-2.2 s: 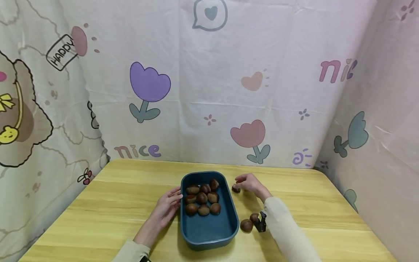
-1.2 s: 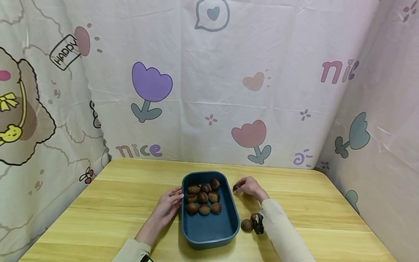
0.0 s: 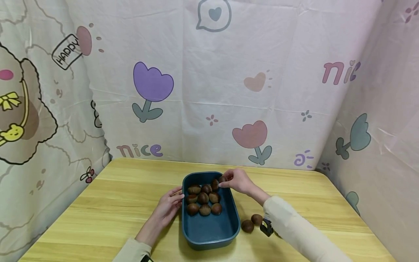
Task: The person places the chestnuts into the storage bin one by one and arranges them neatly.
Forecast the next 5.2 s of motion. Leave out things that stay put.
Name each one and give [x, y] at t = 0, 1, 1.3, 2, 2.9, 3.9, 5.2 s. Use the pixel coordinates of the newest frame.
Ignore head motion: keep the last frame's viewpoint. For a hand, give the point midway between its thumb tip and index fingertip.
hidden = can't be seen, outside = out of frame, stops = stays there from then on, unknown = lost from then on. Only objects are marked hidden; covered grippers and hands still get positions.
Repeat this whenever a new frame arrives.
brown chestnut: [222, 179] [199, 207] [193, 213] [192, 217] [196, 219] stops
right hand: [216, 184] [193, 211] [186, 215] [184, 219] [204, 191] [250, 216] [251, 219]

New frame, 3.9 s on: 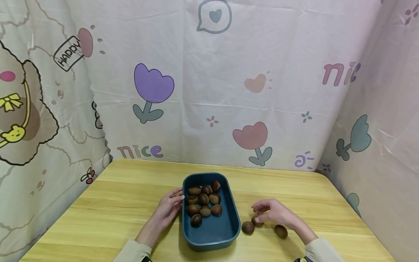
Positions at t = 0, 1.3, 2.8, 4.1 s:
brown chestnut: [257, 220] [256, 215] [228, 200] [206, 217]
right hand: [250, 217] [251, 220] [221, 205] [201, 222]

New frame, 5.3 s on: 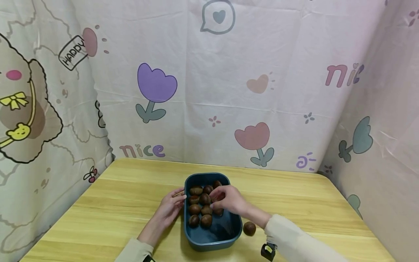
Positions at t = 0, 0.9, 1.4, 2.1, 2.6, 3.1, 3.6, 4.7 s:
brown chestnut: [249, 229] [249, 229] [250, 227] [250, 228] [249, 226] [246, 217] [247, 207] [230, 210]
right hand: [206, 204] [239, 216] [243, 230] [245, 234] [243, 232] [241, 223] [242, 210] [223, 213]

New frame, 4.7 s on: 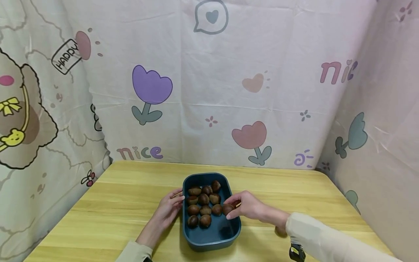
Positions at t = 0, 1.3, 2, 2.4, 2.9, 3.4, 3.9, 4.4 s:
brown chestnut: [228, 210] [211, 216] [217, 215] [225, 214] stops
right hand: [221, 213] [205, 221] [209, 217] [215, 204] [240, 207] [268, 219] [277, 230] [278, 233]

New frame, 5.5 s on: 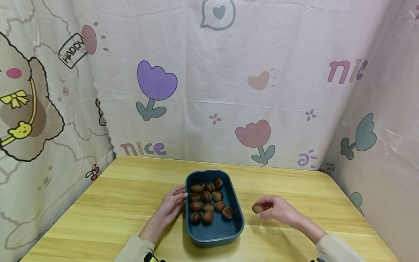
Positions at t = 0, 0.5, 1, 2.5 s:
brown chestnut: [258, 208] [237, 203] [217, 216] [196, 231]
right hand: [252, 213] [232, 207] [211, 219] [192, 232]

